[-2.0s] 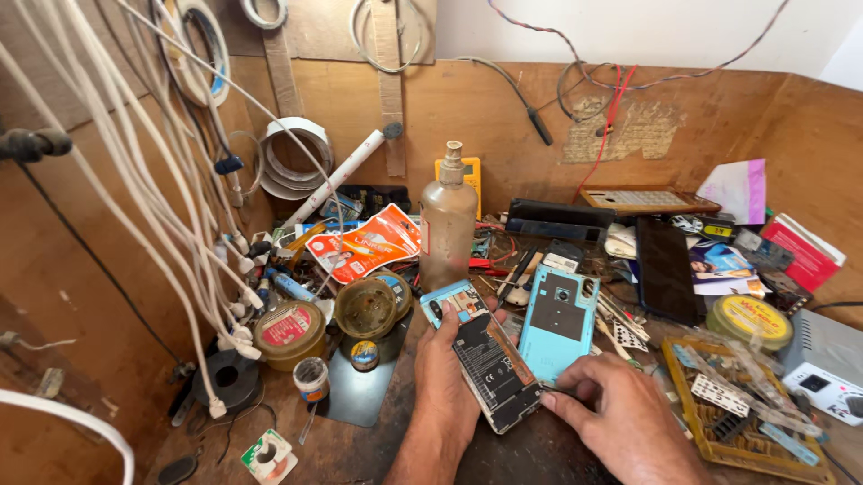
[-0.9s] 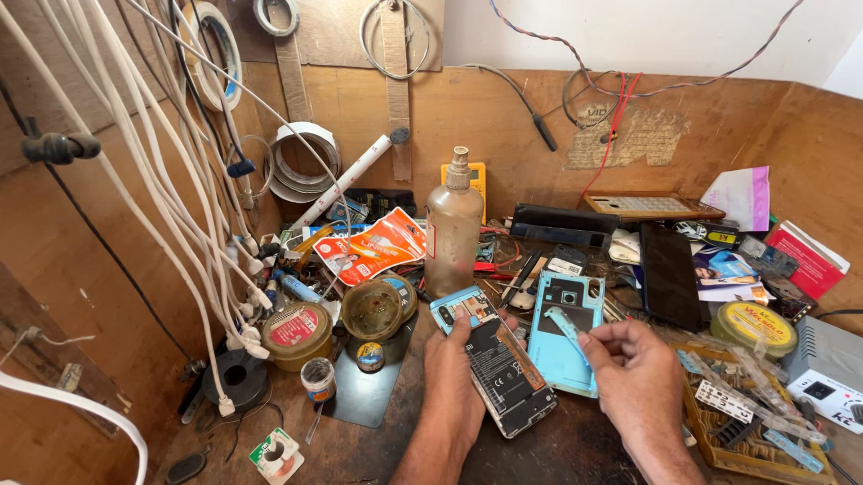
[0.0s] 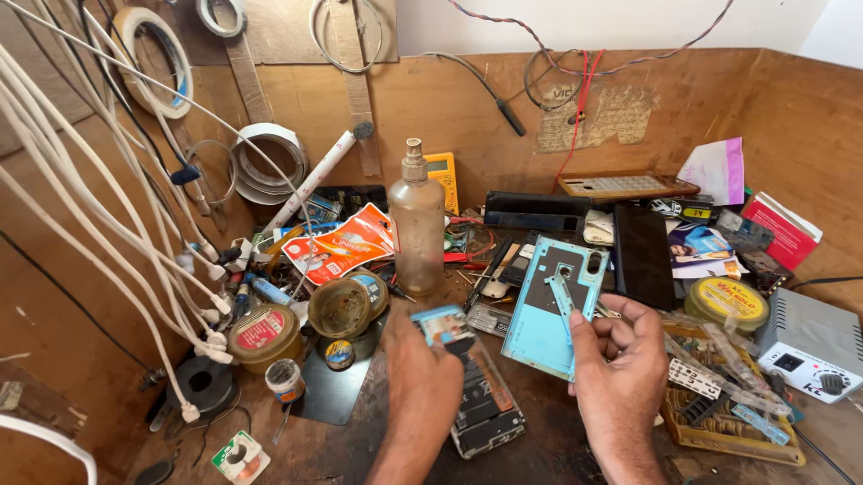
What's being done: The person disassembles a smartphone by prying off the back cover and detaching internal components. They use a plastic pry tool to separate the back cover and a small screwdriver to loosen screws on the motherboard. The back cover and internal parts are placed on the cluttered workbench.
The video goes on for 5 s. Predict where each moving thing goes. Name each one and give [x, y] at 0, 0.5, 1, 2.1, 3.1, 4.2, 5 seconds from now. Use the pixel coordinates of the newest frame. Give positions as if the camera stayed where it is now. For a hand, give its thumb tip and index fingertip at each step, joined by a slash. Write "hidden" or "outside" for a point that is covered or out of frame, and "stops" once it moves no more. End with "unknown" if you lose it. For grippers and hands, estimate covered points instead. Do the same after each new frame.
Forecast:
opened smartphone body with exposed battery: [472, 381] [458, 380] [438, 394] [441, 443] stops
light blue phone back cover: [554, 309] [552, 316] [543, 318] [499, 351] [466, 364] [409, 386] [427, 404]
flat light blue pry tool strip: [564, 302] [563, 308] [554, 310] [504, 337] [510, 342] [486, 336] [486, 336]
left hand: [439, 337]/[398, 300] [428, 335]/[412, 300] [408, 347]/[394, 315] [477, 345]/[457, 333] [456, 351]/[441, 343] [394, 373]/[372, 360] [435, 390]/[403, 365]
right hand: [576, 318]/[603, 306] [573, 322]/[598, 306] [567, 327]/[590, 308] [523, 342]/[532, 326] [536, 354]/[543, 357] [499, 407]/[504, 394] [448, 367]/[458, 356]

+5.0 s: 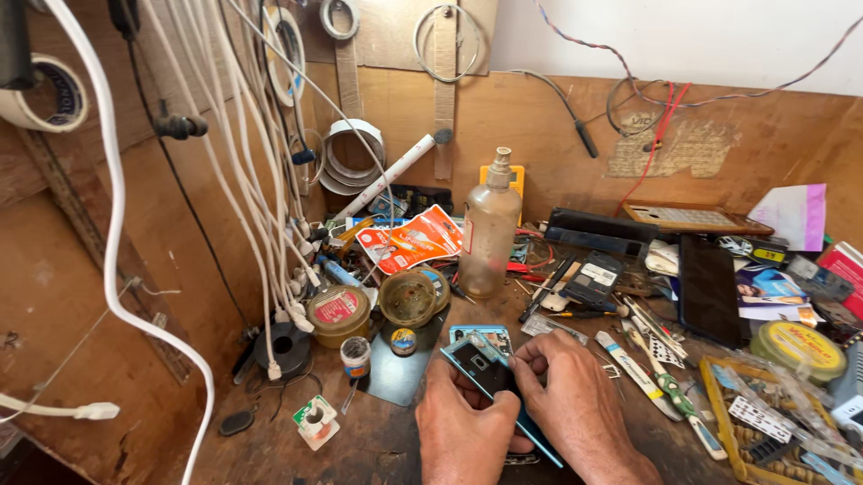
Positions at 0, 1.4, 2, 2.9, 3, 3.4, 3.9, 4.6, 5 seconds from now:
light blue phone back cover: [500, 393] [502, 396] [508, 394] [513, 365] stops
left hand: [510, 380]/[478, 354] [505, 384]/[483, 362] [503, 383]/[481, 371] [513, 363]/[492, 353] [512, 362]/[493, 354] [513, 364]/[493, 356] stops
right hand: [516, 365]/[526, 357] [513, 361]/[520, 362] [525, 356]/[529, 355] [529, 338]/[534, 339] [529, 338]/[537, 341] [538, 342]/[539, 341] [526, 342]/[529, 340] stops

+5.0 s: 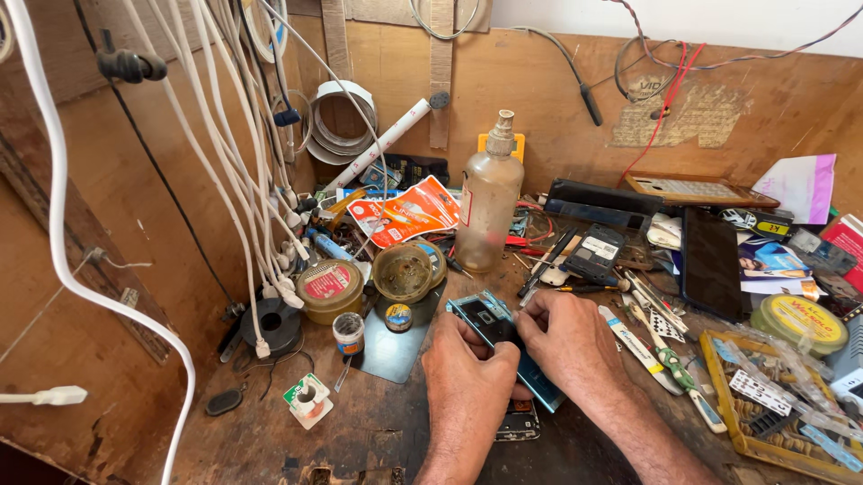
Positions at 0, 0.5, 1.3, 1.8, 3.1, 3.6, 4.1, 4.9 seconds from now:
light blue phone back cover: [507, 349] [509, 351] [505, 350] [506, 349] [505, 352] [504, 351] [500, 339] [449, 409]
left hand: [509, 343]/[488, 341] [507, 346]/[487, 342] [506, 345]/[487, 343] [507, 344]/[486, 341] [507, 343]/[486, 341] [506, 345]/[484, 341] [493, 334]/[473, 333] [363, 390]/[352, 359]
right hand: [520, 319]/[528, 320] [519, 320]/[524, 319] [522, 319]/[524, 315] [514, 312]/[521, 312] [510, 311]/[521, 317] [512, 310]/[520, 315] [530, 319]/[537, 326] [488, 391]/[476, 407]

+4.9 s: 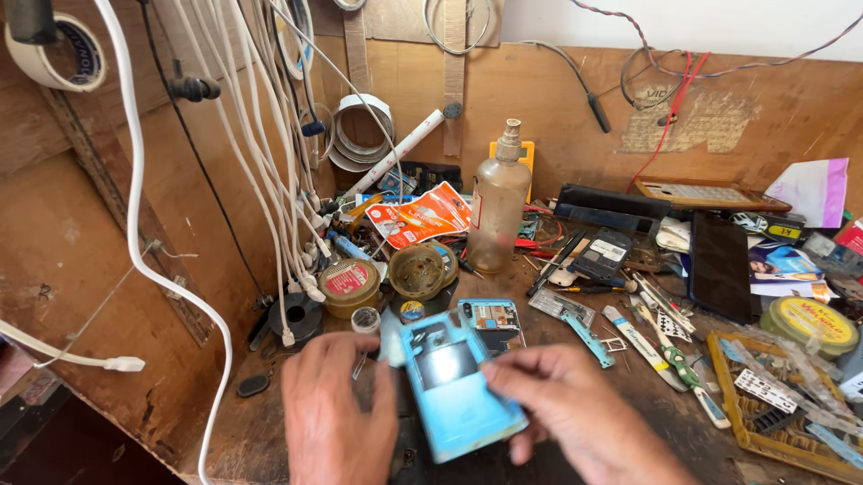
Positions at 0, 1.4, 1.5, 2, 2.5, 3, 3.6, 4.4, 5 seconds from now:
opened smartphone body with exposed battery: [496, 344] [496, 344] [496, 344] [496, 344] [496, 344] [496, 344] [528, 357] [549, 349] [545, 347]
light blue phone back cover: [456, 384] [415, 373] [419, 372] [429, 360] stops
flat light blue pry tool strip: [588, 339] [588, 339] [588, 339] [588, 339] [556, 321] [502, 333] [429, 351] stops
left hand: [380, 369]/[370, 340] [426, 435]/[418, 367] [431, 431]/[428, 365] [429, 415]/[434, 354] [474, 369]/[461, 334] [410, 327]/[403, 323] [524, 360]/[486, 336] [546, 363]/[483, 312] [552, 359]/[481, 309]
right hand: [494, 374]/[484, 389] [549, 359]/[522, 347] [586, 343]/[564, 337] [623, 346]/[626, 341] [568, 340]/[578, 341] [508, 342]/[513, 346] [618, 329]/[622, 326] [614, 333]/[619, 329] [607, 340]/[613, 335]

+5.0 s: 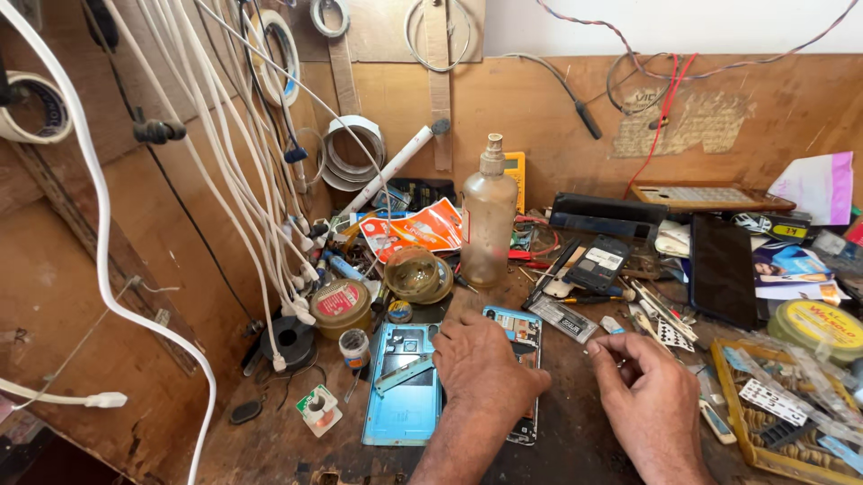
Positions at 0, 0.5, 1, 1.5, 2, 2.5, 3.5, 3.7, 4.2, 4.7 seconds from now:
opened smartphone body with exposed battery: [512, 370] [512, 370] [530, 379] [530, 379] [530, 379] [530, 379] [530, 379] [530, 379] [545, 369] [549, 340]
small olive-green screwdriver: hidden hidden hidden hidden hidden hidden [588, 330] [622, 330] [624, 331] [649, 326]
left hand: [539, 375]/[466, 326] [534, 363]/[481, 334] [458, 305]/[444, 301] [390, 293]/[375, 279] [372, 256]/[366, 242] [440, 214]/[429, 197] [591, 304]/[566, 296] [538, 342]/[493, 318] [545, 390]/[488, 347] [517, 326]/[517, 331]
right hand: [595, 352]/[602, 347] [592, 351]/[601, 352] [595, 351]/[601, 347] [598, 352]/[604, 350] [596, 352]/[603, 353] [595, 351]/[602, 349] [586, 360]/[594, 356] [610, 341]/[616, 340] [614, 342]/[623, 342] [636, 336]/[643, 340]

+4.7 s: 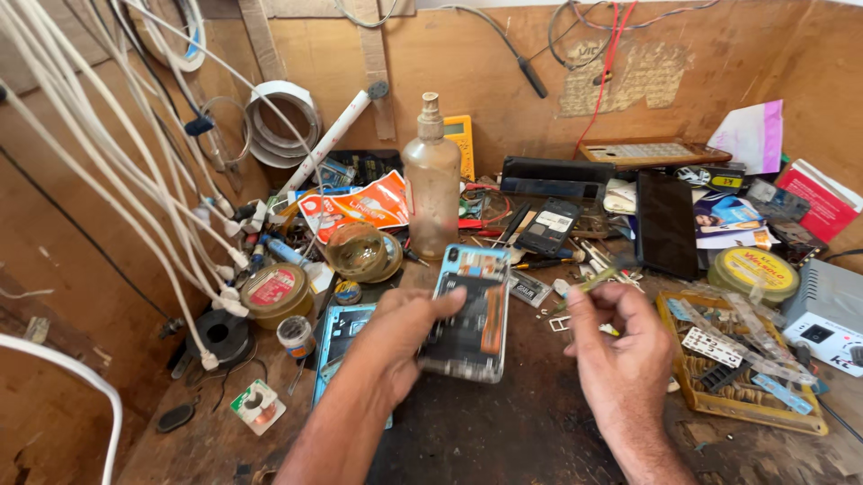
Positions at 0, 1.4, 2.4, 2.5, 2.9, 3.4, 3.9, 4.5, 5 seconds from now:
opened smartphone body with exposed battery: [467, 314] [461, 243] [455, 239] [455, 241] [458, 248] [468, 256] [470, 267] [463, 278] [470, 280]
small olive-green screwdriver: [588, 284] [547, 261] [527, 277] stops
left hand: [459, 296]/[461, 301] [459, 254]/[488, 239] [456, 249]/[491, 238] [454, 249]/[490, 237] [454, 254]/[491, 242] [453, 258]/[486, 246] [452, 264]/[486, 253] [499, 289]/[502, 265] [496, 287]/[502, 266]
right hand: [576, 295]/[583, 299] [527, 282]/[582, 214] [514, 294]/[547, 234] [515, 296]/[549, 234] [507, 294]/[537, 236] [513, 292]/[541, 234] [514, 294]/[541, 238] [510, 294]/[541, 234] [512, 286]/[543, 231]

